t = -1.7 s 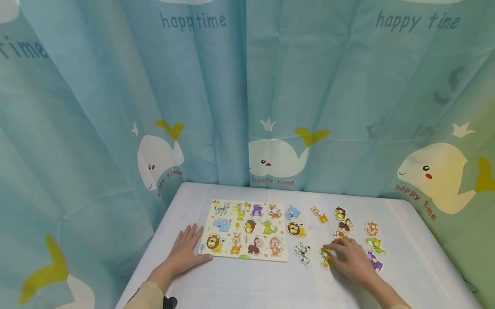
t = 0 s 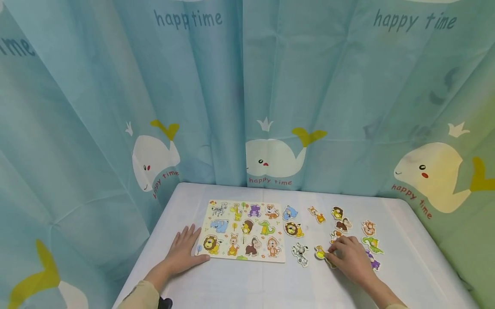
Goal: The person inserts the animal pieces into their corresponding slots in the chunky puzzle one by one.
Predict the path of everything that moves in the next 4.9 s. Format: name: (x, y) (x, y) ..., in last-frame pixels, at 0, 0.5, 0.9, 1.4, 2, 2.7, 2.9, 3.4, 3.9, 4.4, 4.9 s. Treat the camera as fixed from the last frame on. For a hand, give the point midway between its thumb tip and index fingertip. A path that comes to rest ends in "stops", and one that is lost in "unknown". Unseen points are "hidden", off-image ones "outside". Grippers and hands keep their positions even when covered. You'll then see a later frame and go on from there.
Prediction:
yellow giraffe puzzle piece: (323, 255) (322, 255) (323, 255) (323, 256) (313, 240) (268, 220) (258, 217) (245, 213) (239, 212) stops
right hand: (328, 257) (326, 257) (327, 257) (326, 258) (316, 241) (270, 218) (260, 216) (247, 214) (241, 214) stops

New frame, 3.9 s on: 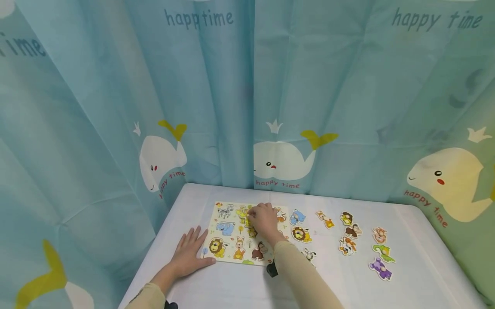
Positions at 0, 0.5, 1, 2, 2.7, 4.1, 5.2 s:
right hand: (248, 217) (248, 216) (245, 215) (245, 213) (245, 213) (278, 204) (313, 226)

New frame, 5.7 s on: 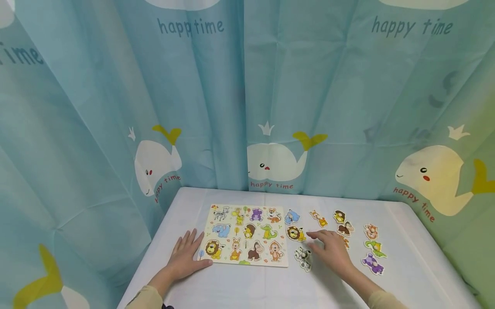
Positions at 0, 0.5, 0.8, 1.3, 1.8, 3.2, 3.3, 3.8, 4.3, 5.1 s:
right hand: (308, 240) (306, 257) (305, 259) (304, 259) (303, 258) (309, 259) stops

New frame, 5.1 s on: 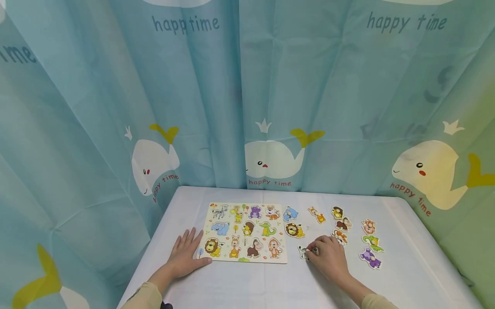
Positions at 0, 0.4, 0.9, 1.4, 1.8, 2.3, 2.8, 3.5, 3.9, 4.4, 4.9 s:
zebra puzzle piece: (307, 252) (307, 252) (307, 252) (307, 252) (307, 247) (286, 223) (247, 218) (224, 214) (219, 213) stops
right hand: (308, 253) (308, 254) (308, 254) (308, 254) (308, 247) (286, 222) (248, 215) (227, 211) (221, 213) stops

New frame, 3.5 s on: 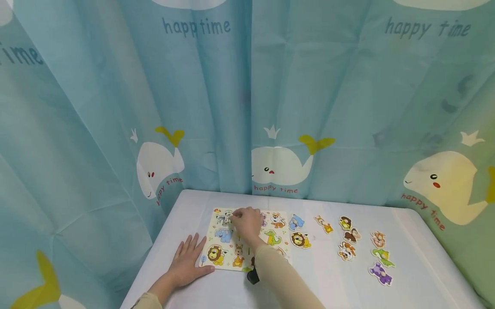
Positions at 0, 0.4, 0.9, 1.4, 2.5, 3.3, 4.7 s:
right hand: (231, 217) (225, 219) (224, 219) (222, 218) (224, 217) (248, 219) (307, 232)

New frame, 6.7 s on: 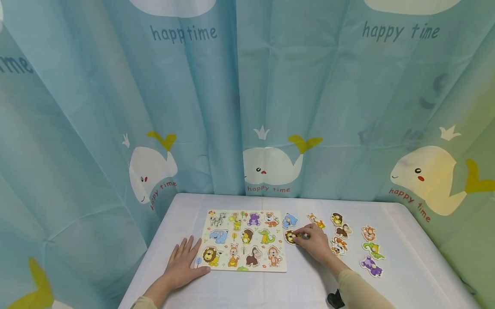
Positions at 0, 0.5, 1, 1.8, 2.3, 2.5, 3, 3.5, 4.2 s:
lion puzzle piece: (293, 237) (294, 236) (296, 237) (295, 235) (280, 235) (272, 235) (256, 237) (239, 242) (223, 249)
right hand: (293, 238) (295, 238) (297, 240) (296, 238) (280, 237) (274, 237) (257, 239) (240, 243) (222, 249)

